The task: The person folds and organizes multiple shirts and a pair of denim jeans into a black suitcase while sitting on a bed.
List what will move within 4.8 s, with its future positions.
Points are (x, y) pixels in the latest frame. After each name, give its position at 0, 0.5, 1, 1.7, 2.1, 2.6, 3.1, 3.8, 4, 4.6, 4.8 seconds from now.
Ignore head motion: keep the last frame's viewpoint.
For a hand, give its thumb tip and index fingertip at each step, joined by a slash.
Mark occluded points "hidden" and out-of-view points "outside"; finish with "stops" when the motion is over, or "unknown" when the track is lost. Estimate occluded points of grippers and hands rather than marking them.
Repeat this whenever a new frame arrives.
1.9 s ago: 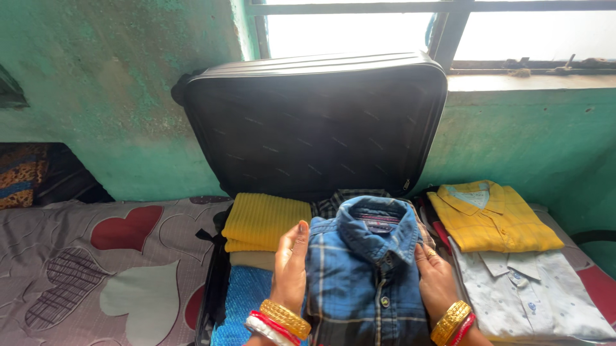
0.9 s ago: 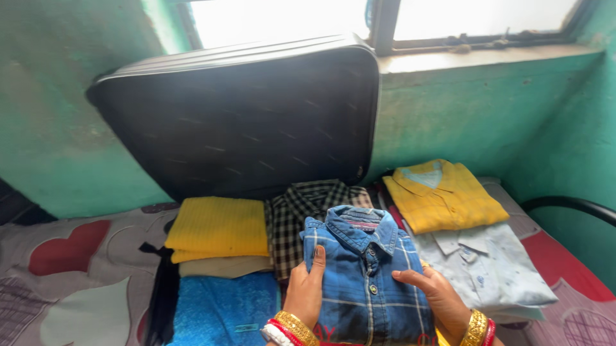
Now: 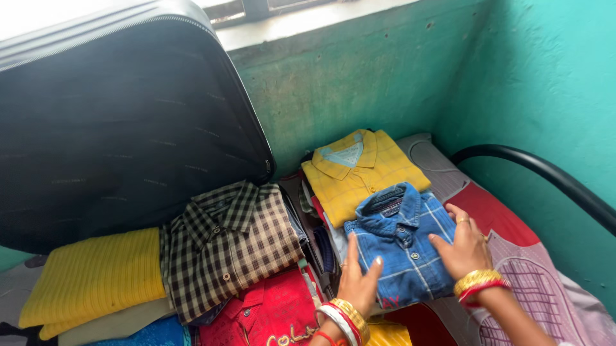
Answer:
blue and turquoise striped cloth: (149, 336) (149, 336) (149, 336) (149, 336) outside (159, 338) (181, 328) (220, 303) (223, 303) (210, 307) (176, 330)
left hand: (379, 259)/(352, 237) (376, 285)/(371, 268) (312, 300)/(318, 289) outside outside outside/(78, 319) (53, 342)/(122, 308) (57, 315)/(74, 332) (77, 323)/(83, 321) (206, 343)/(175, 309) (208, 341)/(173, 281)
right hand: (431, 235)/(452, 203) (391, 257)/(411, 222) (322, 289)/(325, 263) outside outside outside/(75, 321) outside/(127, 295) (257, 226)/(260, 221) (272, 237)/(279, 218) (251, 282)/(249, 270) (236, 303)/(223, 299)

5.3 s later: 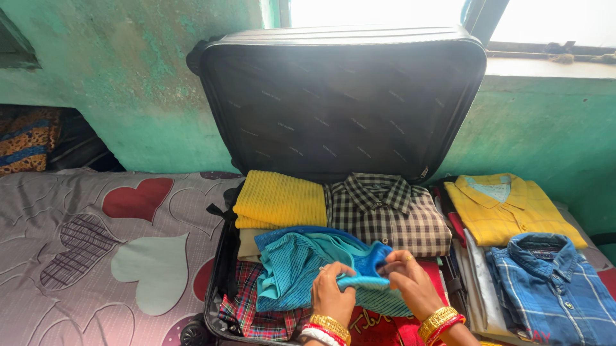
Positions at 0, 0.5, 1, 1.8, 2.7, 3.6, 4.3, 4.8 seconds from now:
blue and turquoise striped cloth: (327, 264) (334, 272) (343, 269) (350, 238) (371, 238) (381, 243) (417, 272) (415, 279)
left hand: (350, 286)/(351, 277) (341, 296)/(334, 280) (311, 263)/(304, 255) (220, 195)/(207, 162) (220, 124)/(226, 115) (225, 178)/(230, 132) (204, 166)/(203, 173) (341, 315)/(331, 304)
right hand: (390, 274)/(386, 259) (389, 274)/(393, 270) (400, 238)/(394, 245) (565, 168)/(544, 169) (583, 159)/(558, 167) outside/(605, 166) outside/(600, 178) (573, 190)/(561, 196)

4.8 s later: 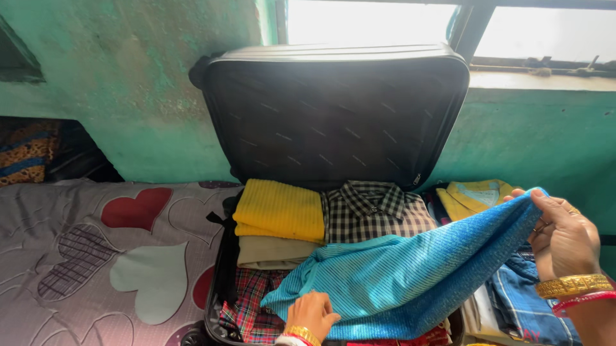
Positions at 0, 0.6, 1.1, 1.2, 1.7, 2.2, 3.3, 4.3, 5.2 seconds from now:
blue and turquoise striped cloth: (404, 279) (397, 281) (393, 272) (389, 266) (367, 238) (371, 253) (371, 248) (390, 287) (358, 271)
left hand: (336, 316)/(327, 307) (316, 299)/(306, 303) (271, 207)/(273, 216) (261, 199)/(259, 196) (183, 164)/(188, 162) (211, 188)/(199, 183) (210, 193)/(211, 192) (386, 254)/(387, 244) (370, 200)/(362, 200)
right hand: (543, 193)/(533, 199) (517, 203)/(503, 205) (555, 195)/(544, 200) (561, 192)/(548, 195) (592, 189)/(579, 192) (525, 202)/(524, 208) (559, 212)/(555, 213) (395, 242)/(381, 234) (376, 267)/(388, 258)

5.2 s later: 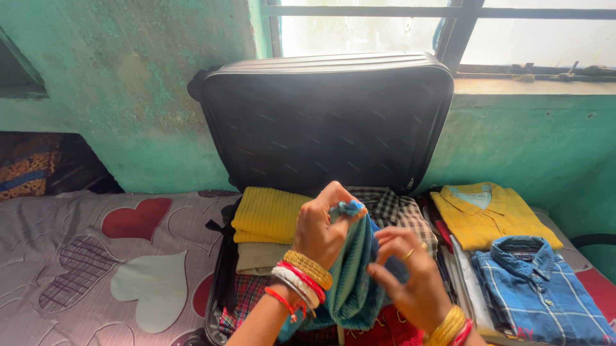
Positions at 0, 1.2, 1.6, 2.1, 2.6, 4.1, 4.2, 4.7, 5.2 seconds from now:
blue and turquoise striped cloth: (351, 274) (358, 222) (354, 247) (323, 235) (315, 244) (332, 254) (331, 229) (350, 218) (350, 303)
left hand: (361, 205)/(354, 205) (257, 149)/(245, 148) (260, 152)/(254, 149) (278, 163)/(271, 156) (283, 171)/(278, 165) (278, 156)/(272, 153) (274, 131)/(265, 131) (279, 191)/(277, 186) (291, 294)/(289, 292)
right hand: (371, 270)/(381, 261) (467, 172)/(461, 158) (451, 187)/(447, 170) (418, 200)/(408, 219) (401, 269)/(385, 252) (418, 221)/(403, 205) (412, 184)/(402, 166) (435, 229)/(424, 217) (412, 316)/(410, 318)

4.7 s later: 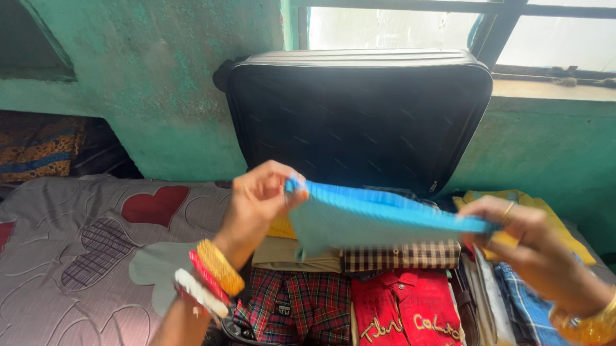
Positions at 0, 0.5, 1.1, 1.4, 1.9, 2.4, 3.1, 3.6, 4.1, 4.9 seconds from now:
blue and turquoise striped cloth: (375, 221) (365, 307) (364, 296) (360, 293) (360, 296) (364, 300) (362, 299) (364, 263) (352, 275) (371, 296)
left hand: (303, 188)/(302, 182) (304, 293)/(302, 291) (314, 257)/(310, 245) (378, 322)/(364, 290) (356, 308)/(328, 273) (327, 308)/(319, 273) (333, 314)/(323, 295) (318, 293)/(331, 329) (313, 251)/(333, 244) (340, 264)/(360, 272)
right hand: (465, 239)/(454, 225) (429, 326)/(427, 328) (402, 268)/(405, 261) (382, 293)/(381, 278) (366, 296)/(384, 261) (390, 306)/(427, 287) (384, 305)/(386, 314) (374, 252)/(366, 255) (379, 276)/(368, 266) (420, 257)/(376, 278)

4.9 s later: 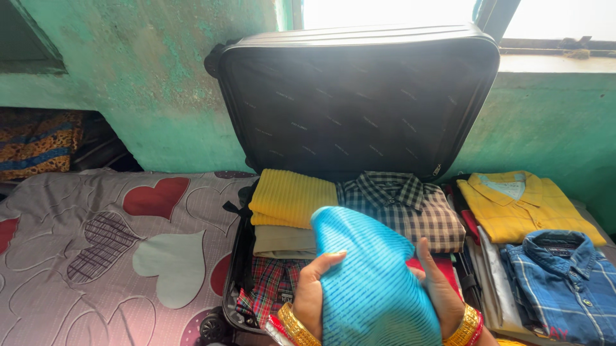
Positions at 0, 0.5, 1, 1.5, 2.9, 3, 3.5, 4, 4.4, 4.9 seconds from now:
blue and turquoise striped cloth: (373, 284) (386, 253) (347, 258) (338, 261) (360, 260) (359, 263) (361, 278) (374, 270) stops
left hand: (341, 253)/(362, 260) (331, 250)/(348, 248) (281, 251)/(328, 234) (295, 248)/(317, 238) (386, 296)/(333, 236) (378, 289)/(338, 241) (263, 238)/(273, 248) (301, 278)/(286, 263) (362, 335)/(343, 285) (375, 317)/(359, 278)
right hand: (423, 243)/(378, 266) (416, 226)/(412, 219) (358, 307)/(323, 271) (404, 240)/(400, 233) (370, 257)/(356, 252) (368, 257)/(355, 255) (429, 232)/(419, 231) (437, 250)/(456, 230) (442, 299)/(461, 295) (434, 244)/(433, 238)

